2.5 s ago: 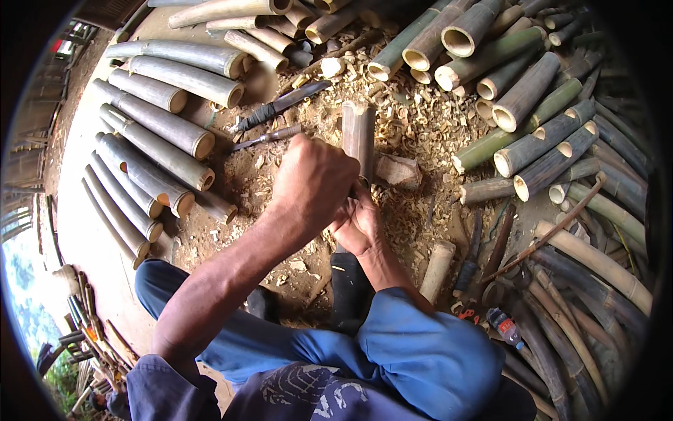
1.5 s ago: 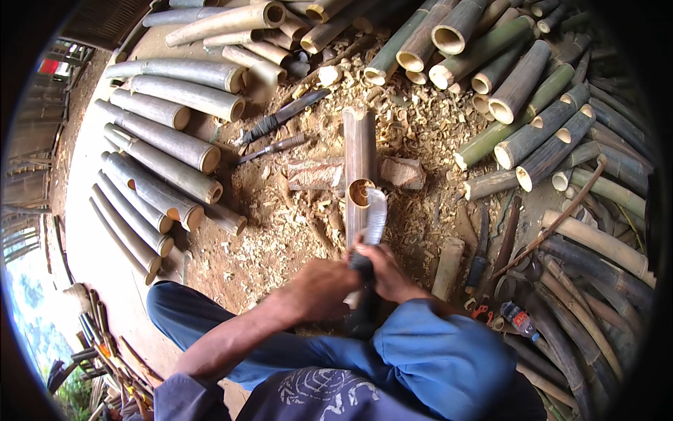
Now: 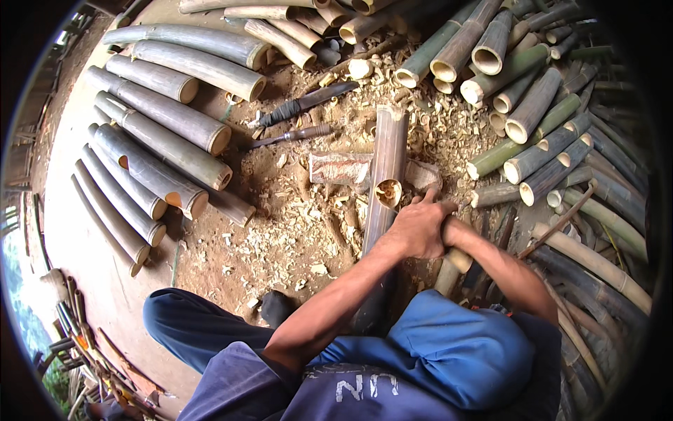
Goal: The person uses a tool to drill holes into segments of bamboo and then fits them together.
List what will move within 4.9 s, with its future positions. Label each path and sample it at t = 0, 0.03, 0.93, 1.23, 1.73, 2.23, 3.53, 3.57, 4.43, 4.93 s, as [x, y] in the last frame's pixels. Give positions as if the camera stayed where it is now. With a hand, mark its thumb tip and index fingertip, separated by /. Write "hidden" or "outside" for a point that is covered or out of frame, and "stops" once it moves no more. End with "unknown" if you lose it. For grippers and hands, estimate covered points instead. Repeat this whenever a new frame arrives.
curved carving knife with black-wrapped wooden handle: [447, 248] [447, 254] [424, 232] [427, 227] [436, 246] stops
dark gray bamboo segment with two holes: [147, 171] [147, 171] [147, 171] [147, 171] [155, 137] [196, 87] stops
long bamboo pole with tapered end: [213, 195] [213, 195] [213, 195] [213, 195] [213, 195] [191, 182] [234, 157] [245, 157] [346, 170] [553, 294]
left hand: [434, 248]/[450, 209] [431, 251]/[449, 215] [259, 161]/[250, 122] [182, 155]/[140, 157] [203, 135]/[179, 154] [186, 149]/[167, 167] [354, 231]/[357, 194] [363, 235]/[365, 202] [348, 219]/[336, 181] [509, 310]/[544, 263]
right hand: [412, 236]/[408, 234] [407, 237]/[403, 235] [415, 236]/[432, 224] [428, 225]/[438, 215] [408, 216]/[410, 203] [392, 229]/[387, 219] [403, 226]/[385, 194] [409, 227]/[395, 195] [333, 256]/[339, 224] [406, 246]/[434, 202]

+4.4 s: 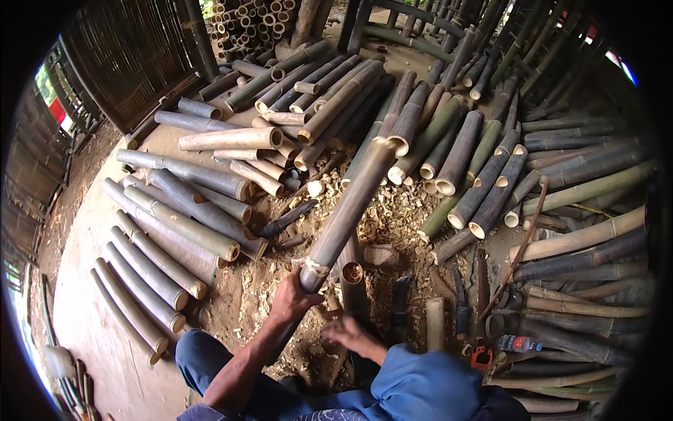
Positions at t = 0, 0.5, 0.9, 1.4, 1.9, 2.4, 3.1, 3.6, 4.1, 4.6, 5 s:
curved carving knife with black-wrapped wooden handle: [401, 305] [401, 305] [401, 305] hidden hidden hidden [402, 294] [392, 297] [378, 321] [336, 313] [343, 327]
long bamboo pole with tapered end: [319, 263] [496, 284] [471, 267] [460, 251] [444, 252] [457, 240] [397, 264] [293, 151] [265, 283] [257, 280] [257, 280]
left hand: [327, 298]/[314, 274] [464, 310]/[461, 258] [476, 288]/[463, 237] [461, 263]/[450, 227] [450, 273]/[442, 233] [433, 295]/[431, 229] [410, 267]/[392, 232] [318, 151]/[305, 152] [289, 302]/[267, 273] [314, 329]/[306, 315] [333, 343]/[319, 329]
right hand: [324, 331]/[327, 310] [368, 299]/[383, 265] [371, 282]/[377, 256] [475, 203]/[458, 187] unknown

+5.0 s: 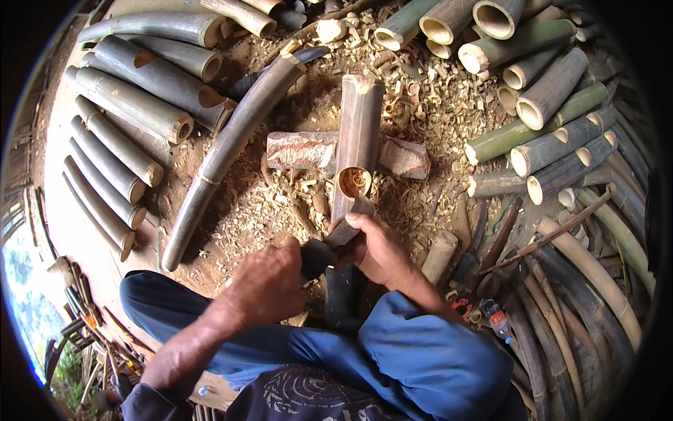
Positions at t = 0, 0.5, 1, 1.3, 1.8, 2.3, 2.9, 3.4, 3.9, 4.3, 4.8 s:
curved carving knife with black-wrapped wooden handle: [321, 254] [354, 257] [319, 207] [317, 220] [314, 237] [323, 240] [321, 184] [358, 185] [368, 190] [375, 195] [383, 200]
left hand: [299, 284]/[286, 259] [356, 292]/[335, 264] [277, 222]/[273, 226] [326, 214]/[326, 209] [299, 263]/[291, 254] [321, 269]/[309, 251] [286, 193]/[286, 189] [307, 201]/[305, 200] [407, 242]/[447, 221] [403, 170]/[433, 110] [423, 223]/[441, 147]
right hand: [353, 214]/[333, 226] [359, 218]/[359, 222] [346, 183]/[332, 182] [362, 181]/[343, 176] [335, 206]/[325, 218] [335, 206]/[332, 216] [344, 174]/[332, 176] [342, 174]/[328, 178] [410, 214]/[410, 207] [417, 155]/[417, 142] [416, 217]/[416, 202]

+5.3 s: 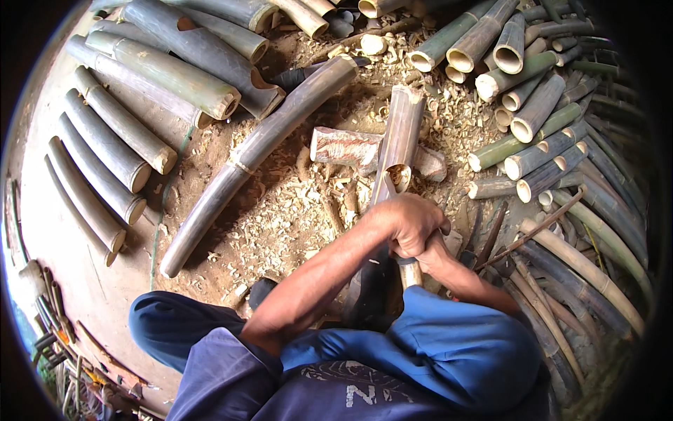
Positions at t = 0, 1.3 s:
curved carving knife with black-wrapped wooden handle: [403, 240] [443, 142]
left hand: [398, 246]/[441, 230] [453, 175]/[422, 115]
right hand: [394, 239]/[397, 216] [404, 147]/[410, 152]

